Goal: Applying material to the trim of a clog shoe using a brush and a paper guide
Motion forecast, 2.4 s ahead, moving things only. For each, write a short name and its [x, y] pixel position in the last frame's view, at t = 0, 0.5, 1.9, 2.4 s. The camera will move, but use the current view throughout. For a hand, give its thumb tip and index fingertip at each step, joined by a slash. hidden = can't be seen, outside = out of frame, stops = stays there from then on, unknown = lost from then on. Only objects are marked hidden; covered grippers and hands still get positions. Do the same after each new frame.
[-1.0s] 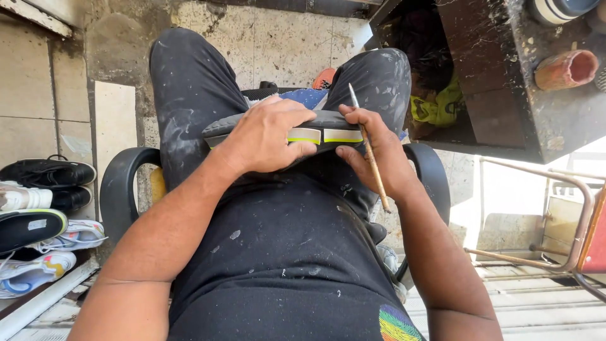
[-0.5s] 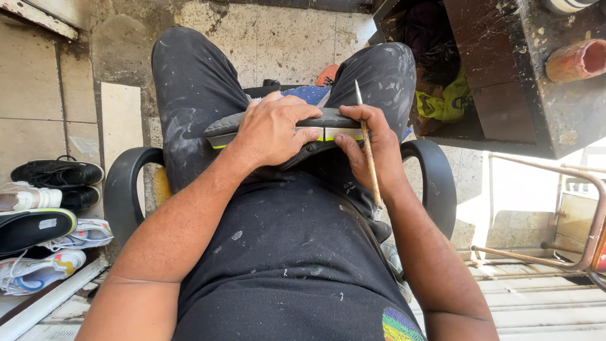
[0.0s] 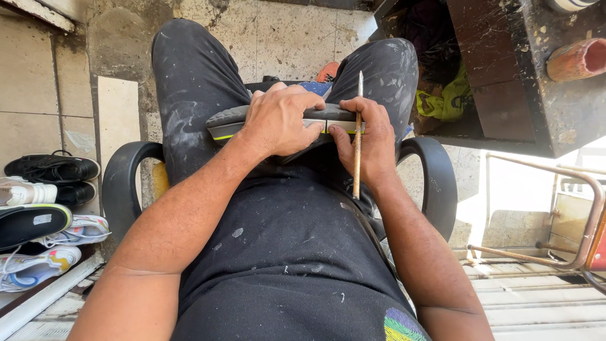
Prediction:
gray clog shoe with neon yellow trim: [322, 119] [320, 113] [320, 110] [323, 103]
thin wooden-handled brush: [358, 135] [350, 132] [349, 124] [352, 123]
left hand: [321, 124]/[322, 111] [319, 121]/[320, 105] [325, 112]/[316, 101] [324, 110]/[314, 94]
right hand: [332, 128]/[347, 106] [331, 124]/[342, 105] [330, 118]/[340, 98] [334, 112]/[341, 94]

